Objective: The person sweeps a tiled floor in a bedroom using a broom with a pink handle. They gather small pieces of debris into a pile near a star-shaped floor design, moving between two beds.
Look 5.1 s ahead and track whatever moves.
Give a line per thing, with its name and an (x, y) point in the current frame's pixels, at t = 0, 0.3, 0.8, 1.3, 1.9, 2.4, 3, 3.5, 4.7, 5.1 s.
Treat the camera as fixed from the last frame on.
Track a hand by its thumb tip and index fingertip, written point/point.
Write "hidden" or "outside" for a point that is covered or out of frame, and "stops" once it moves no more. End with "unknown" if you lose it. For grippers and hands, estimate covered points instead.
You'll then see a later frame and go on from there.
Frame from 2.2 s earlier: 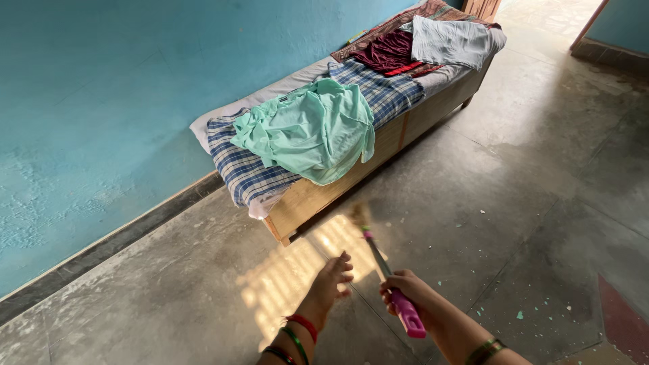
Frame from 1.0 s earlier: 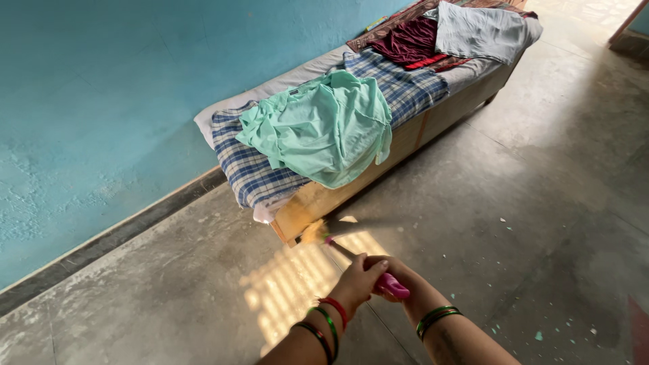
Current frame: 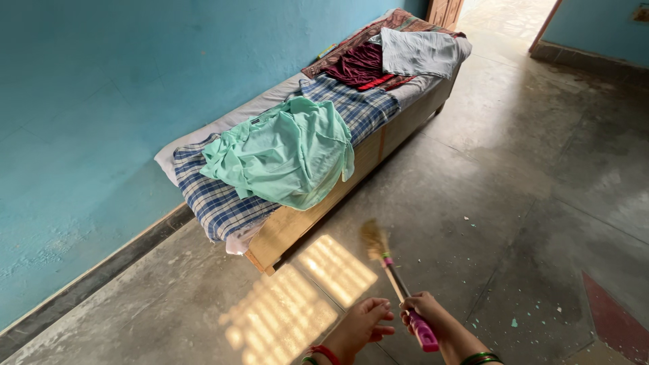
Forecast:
grass broom with pink handle: (396, 282) (406, 289) (433, 311) (457, 343) outside outside outside outside outside outside
left hand: (386, 303)/(390, 307) (384, 293)/(390, 297) (398, 301)/(403, 310) (426, 313)/(428, 321) (444, 325)/(445, 328) (452, 330)/(455, 333) outside outside (543, 342)/(542, 351) (514, 345)/(515, 357)
right hand: (401, 305)/(404, 305) (411, 320)/(419, 310) (430, 336)/(438, 329) outside outside outside outside outside outside outside

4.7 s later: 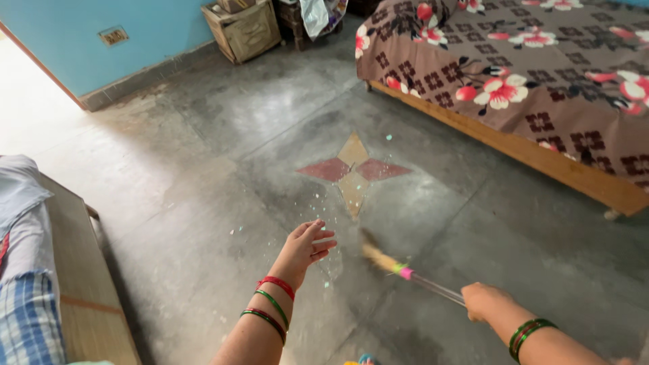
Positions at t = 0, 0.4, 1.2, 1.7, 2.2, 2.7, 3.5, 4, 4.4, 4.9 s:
grass broom with pink handle: (436, 289) (437, 303) (421, 312) (385, 337) (411, 290) (391, 285) (393, 273) (347, 293) (382, 271) (336, 277)
left hand: (318, 223)/(324, 224) (318, 244)/(326, 245) (284, 237)/(297, 238) (267, 229)/(280, 229) (252, 232)/(266, 232) (261, 225)/(274, 227) (258, 223)/(271, 226) (251, 222)/(264, 224) stops
right hand: (478, 311)/(472, 305) (485, 344)/(481, 332) (476, 353)/(465, 338) (435, 358)/(420, 341) (448, 320)/(443, 306) (437, 321)/(436, 310) (421, 314)/(429, 308) (368, 324)/(373, 311) (381, 305)/(388, 302) (353, 309)/(358, 296)

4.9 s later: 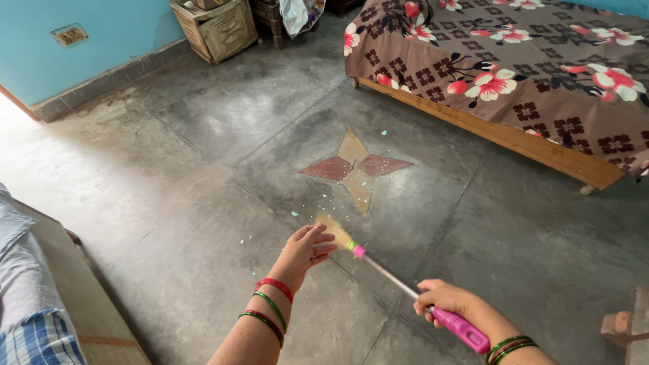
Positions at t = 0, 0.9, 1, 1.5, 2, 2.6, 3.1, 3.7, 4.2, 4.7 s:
grass broom with pink handle: (390, 277) (397, 277) (407, 273) (416, 286) (410, 272) (379, 261) (444, 279) (433, 292) (416, 264) (420, 293)
left hand: (320, 226)/(326, 227) (320, 223)/(327, 225) (319, 223)/(327, 226) (319, 223)/(327, 225) (300, 229)/(309, 230) (294, 243)/(301, 242) (309, 263)/(313, 259) (314, 274)/(314, 271) (301, 277)/(303, 271) (291, 277)/(292, 274)
right hand: (418, 306)/(415, 293) (413, 303)/(414, 292) (416, 298)/(422, 291) (416, 307)/(419, 311) (411, 296)/(415, 292) (440, 277)/(430, 265) (481, 263)/(474, 251) (470, 277)/(463, 267) (454, 269)/(447, 254) (454, 276)/(443, 267)

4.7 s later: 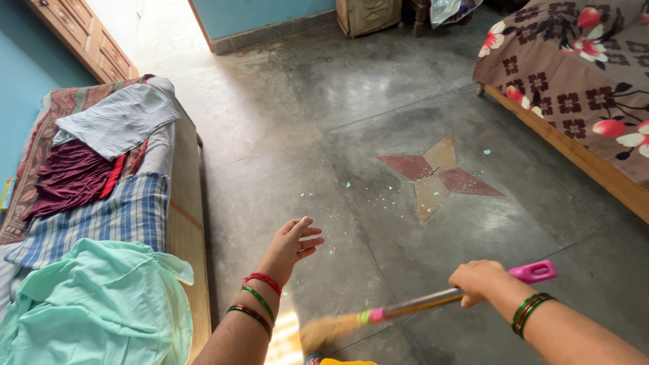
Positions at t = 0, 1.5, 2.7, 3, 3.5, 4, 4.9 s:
grass broom with pink handle: (424, 302) (384, 315) (356, 258) (329, 304) (342, 246) (327, 305) (322, 286)
left hand: (306, 219)/(312, 220) (275, 221)/(283, 223) (234, 230)/(243, 233) (234, 223)/(245, 224) (230, 222)/(240, 224) (232, 222)/(241, 225) (192, 230)/(205, 231)
right hand: (467, 305)/(460, 292) (425, 309)/(418, 298) (390, 262)/(387, 250) (364, 295)/(357, 282) (371, 250)/(367, 240) (363, 292)/(354, 282) (353, 281)/(349, 272)

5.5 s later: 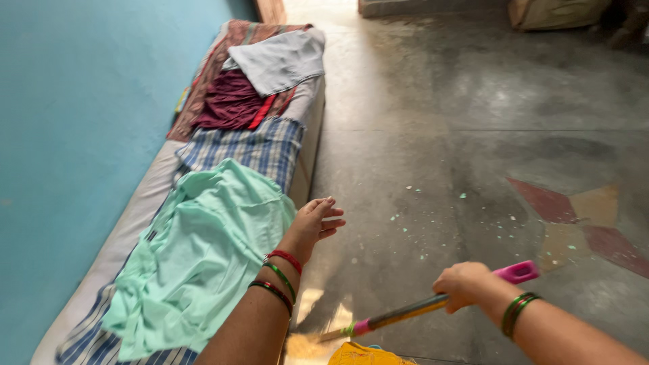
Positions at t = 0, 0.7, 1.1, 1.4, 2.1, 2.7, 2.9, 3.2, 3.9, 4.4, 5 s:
grass broom with pink handle: (408, 311) (401, 265) (422, 276) (441, 284) (481, 323) outside (502, 345) (578, 340) (556, 343) (516, 336) (528, 338)
left hand: (329, 199)/(335, 203) (299, 215)/(306, 220) (330, 200)/(336, 205) (360, 194)/(366, 199) (394, 201)/(398, 206) (423, 211)/(425, 215) (426, 210)/(428, 215) (422, 204)/(424, 210) (430, 209)/(432, 213) (422, 205)/(425, 212) (438, 202)/(440, 208)
right hand: (452, 310)/(447, 298) (427, 281)/(432, 274) (460, 298)/(459, 283) (472, 311)/(476, 299) (522, 356)/(526, 341) outside outside outside outside outside outside

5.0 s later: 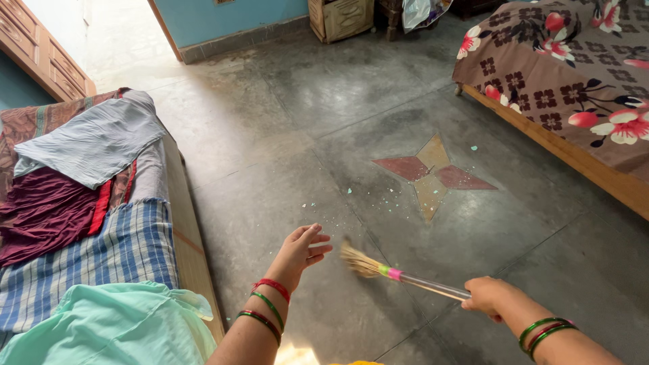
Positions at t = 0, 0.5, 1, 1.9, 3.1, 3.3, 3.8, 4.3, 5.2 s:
grass broom with pink handle: (434, 287) (449, 257) (438, 262) (463, 229) (535, 221) (513, 219) (549, 207) (532, 219) (552, 222)
left hand: (316, 226)/(321, 228) (318, 227)/(323, 229) (336, 218)/(339, 222) (393, 193)/(391, 199) (459, 157)/(456, 164) (463, 140)/(461, 149) (468, 132)/(466, 140) (459, 133)/(457, 141) (500, 141)/(492, 147)
right hand: (466, 304)/(476, 303) (455, 293)/(461, 305) (442, 271)/(446, 279) (472, 249)/(476, 255) (531, 239)/(536, 243) (528, 234)/(532, 239) (568, 240)/(570, 233) (580, 243)/(566, 231) (613, 231)/(593, 229)

